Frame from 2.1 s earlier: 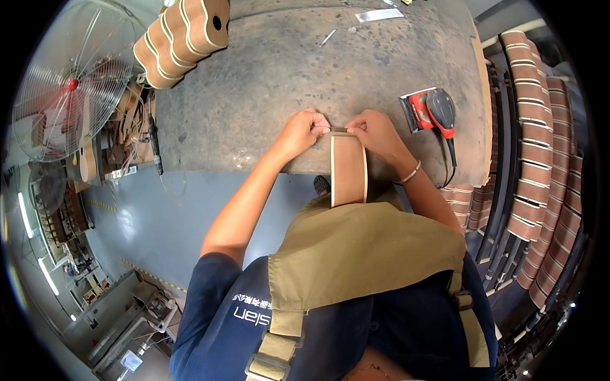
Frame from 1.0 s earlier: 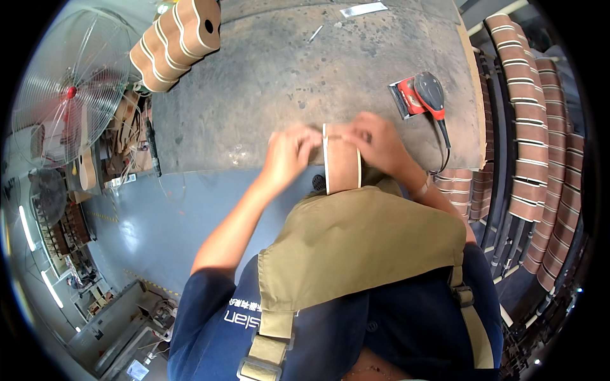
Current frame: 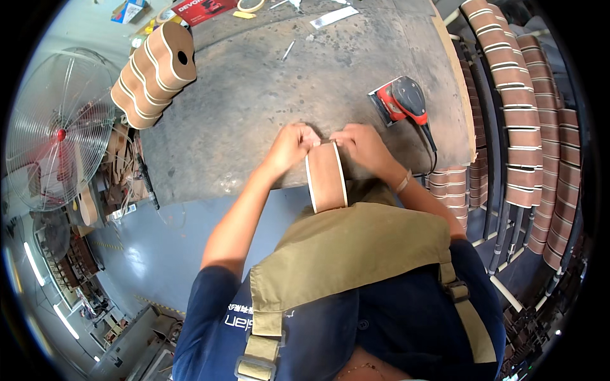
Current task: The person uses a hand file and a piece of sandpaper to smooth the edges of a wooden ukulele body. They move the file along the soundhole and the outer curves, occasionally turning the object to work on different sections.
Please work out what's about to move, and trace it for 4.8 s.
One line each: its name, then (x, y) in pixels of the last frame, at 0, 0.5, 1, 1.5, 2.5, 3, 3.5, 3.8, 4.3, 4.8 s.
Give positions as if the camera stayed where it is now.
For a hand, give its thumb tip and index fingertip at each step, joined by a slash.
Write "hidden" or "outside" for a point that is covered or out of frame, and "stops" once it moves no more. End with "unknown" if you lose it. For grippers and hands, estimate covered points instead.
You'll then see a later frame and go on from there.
thin flat metal file: (326, 141) (327, 135) (335, 175) (333, 205) (310, 123) (318, 161) (326, 200) (331, 140) (335, 164) (335, 173)
left hand: (312, 147)/(316, 146) (314, 139)/(316, 139) (317, 177)/(319, 177) (322, 208)/(324, 201) (288, 133)/(286, 120) (298, 167)/(307, 164) (310, 201)/(315, 199) (314, 146)/(317, 144) (315, 175)/(322, 169) (317, 179)/(326, 177)
right hand: (343, 145)/(335, 141) (341, 133)/(332, 130) (357, 174)/(343, 167) (355, 210)/(347, 197) (326, 124)/(325, 120) (338, 163)/(330, 158) (342, 205)/(334, 197) (352, 143)/(341, 138) (352, 175)/(339, 161) (355, 181)/(343, 170)

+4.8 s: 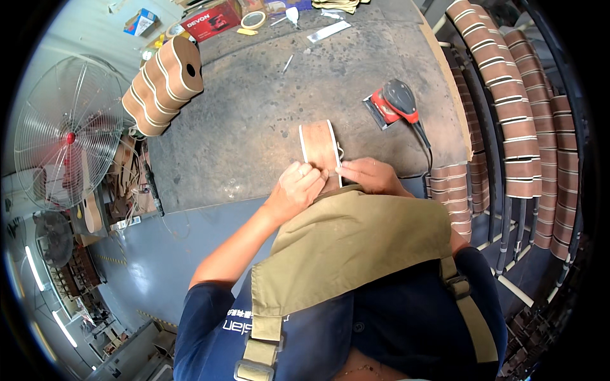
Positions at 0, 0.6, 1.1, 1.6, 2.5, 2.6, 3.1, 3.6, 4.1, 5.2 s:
wooden ukulele body: (320, 154) (320, 154) (320, 171) (313, 176) (325, 196) (325, 194) (325, 181) stops
thin flat metal file: (333, 171) (331, 172) (332, 196) (357, 142) (330, 148) (333, 142) (314, 148) (313, 153) (315, 168) (329, 164)
left hand: (315, 179)/(324, 175) (319, 181)/(323, 176) (322, 185)/(335, 175) (302, 190)/(285, 166) (331, 204)/(313, 209) (330, 200)/(312, 206) (304, 146)/(303, 146) (299, 160)/(302, 157) (300, 170)/(302, 169) (310, 169)/(315, 169)
right hand: (352, 178)/(340, 167) (349, 181)/(338, 167) (352, 202)/(340, 194) (367, 158)/(364, 148) (344, 158)/(341, 152) (347, 150)/(344, 144) (324, 149)/(324, 147) (324, 152)/(323, 150) (330, 166)/(324, 162) (349, 167)/(336, 162)

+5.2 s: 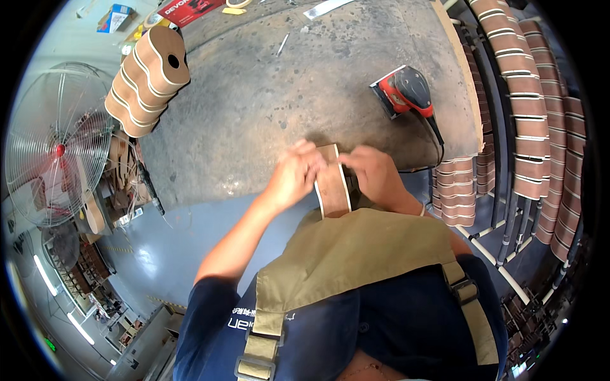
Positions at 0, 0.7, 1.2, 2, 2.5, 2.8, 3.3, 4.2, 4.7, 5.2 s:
wooden ukulele body: (332, 182) (332, 182) (332, 182) (332, 182) (332, 182) (328, 185) (328, 180) (324, 188) (318, 181) (318, 181)
thin flat metal file: (333, 160) (327, 143) (327, 140) (330, 159) (352, 204) (380, 151) (359, 137) (351, 134) (302, 150) (303, 162)
left hand: (312, 166)/(318, 166) (315, 147)/(314, 147) (312, 146)/(314, 144) (314, 167)/(318, 167) (337, 205)/(328, 200) (350, 206)/(309, 166) (309, 181)/(306, 160) (332, 200)/(301, 161) (291, 158)/(294, 152) (287, 170)/(292, 166)
right hand: (355, 164)/(340, 159) (346, 143)/(330, 137) (344, 142)/(330, 137) (356, 161)/(338, 156) (368, 198)/(359, 194) (387, 164)/(384, 153) (356, 151)/(354, 153) (354, 147)/(355, 146) (315, 149)/(317, 146) (320, 162)/(315, 157)

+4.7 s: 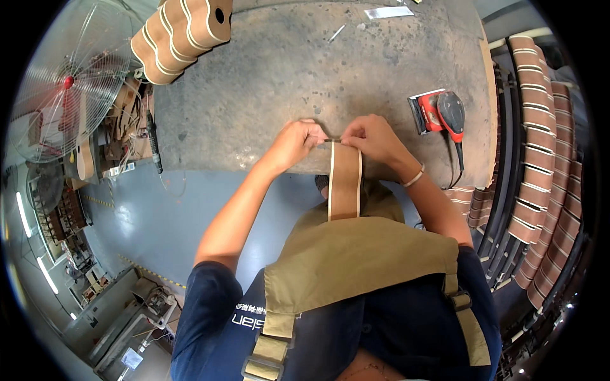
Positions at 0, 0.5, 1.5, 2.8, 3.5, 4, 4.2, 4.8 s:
thin flat metal file: (333, 140) (335, 151) (335, 158) (336, 183) (350, 126) (351, 135) (351, 131) (350, 146)
left hand: (319, 145)/(324, 140) (315, 156)/(321, 153) (310, 166)/(327, 160) (319, 181)/(323, 183) (339, 124)/(341, 123) (333, 136)/(336, 138) (335, 132)/(341, 131) (337, 146)/(337, 149)
right hand: (346, 142)/(348, 141) (351, 156)/(348, 150) (355, 171)/(343, 162) (348, 193)/(345, 186) (363, 125)/(357, 122) (369, 144)/(358, 135) (365, 137)/(352, 128) (371, 154)/(355, 145)

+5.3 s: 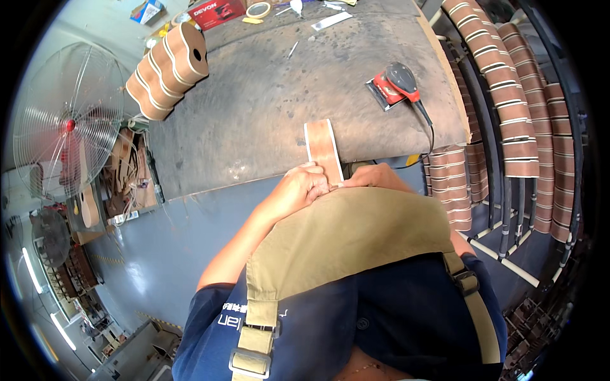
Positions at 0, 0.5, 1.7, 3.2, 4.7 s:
wooden ukulele body: (323, 152) (331, 176) (317, 145) (314, 140) (315, 149)
thin flat metal file: (335, 186) (360, 164) (310, 101) (312, 106) (343, 184)
left hand: (324, 188)/(323, 190) (324, 147)/(343, 141) (321, 161)/(291, 131) (303, 114)/(307, 107) (322, 151)/(335, 143)
right hand: (353, 194)/(337, 187) (376, 173)/(372, 167) (320, 103)/(320, 100) (329, 110)/(320, 107) (356, 183)/(348, 180)

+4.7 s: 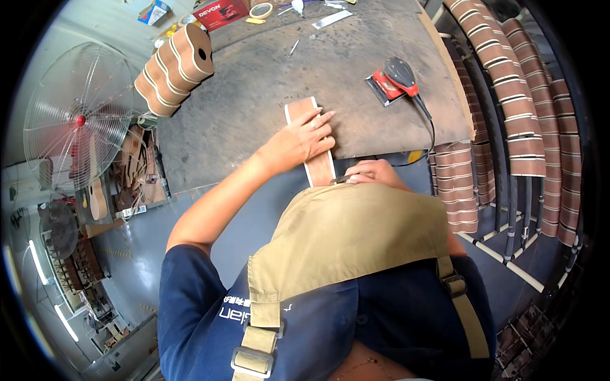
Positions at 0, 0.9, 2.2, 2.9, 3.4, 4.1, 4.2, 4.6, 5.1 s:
wooden ukulele body: (312, 143) (309, 144) (310, 139) (312, 148) (313, 140) (317, 146) (317, 146) (316, 144) (327, 152)
thin flat metal file: (341, 179) (345, 109) (344, 155) (327, 116) (348, 144) (346, 129) (346, 131) (336, 168) (380, 160)
left hand: (317, 145)/(330, 137) (302, 121)/(290, 97) (304, 115)/(291, 97) (295, 140)/(297, 122) (296, 142)/(287, 120) (316, 155)/(293, 126) (316, 155)/(293, 126) (315, 151)/(293, 123) (315, 148)/(298, 130)
right hand: (353, 178)/(346, 175) (346, 110)/(344, 111) (345, 159)/(341, 152) (331, 119)/(326, 120) (348, 145)/(344, 140) (345, 129)/(341, 125) (346, 133)/(342, 128) (337, 171)/(332, 167) (380, 162)/(373, 163)

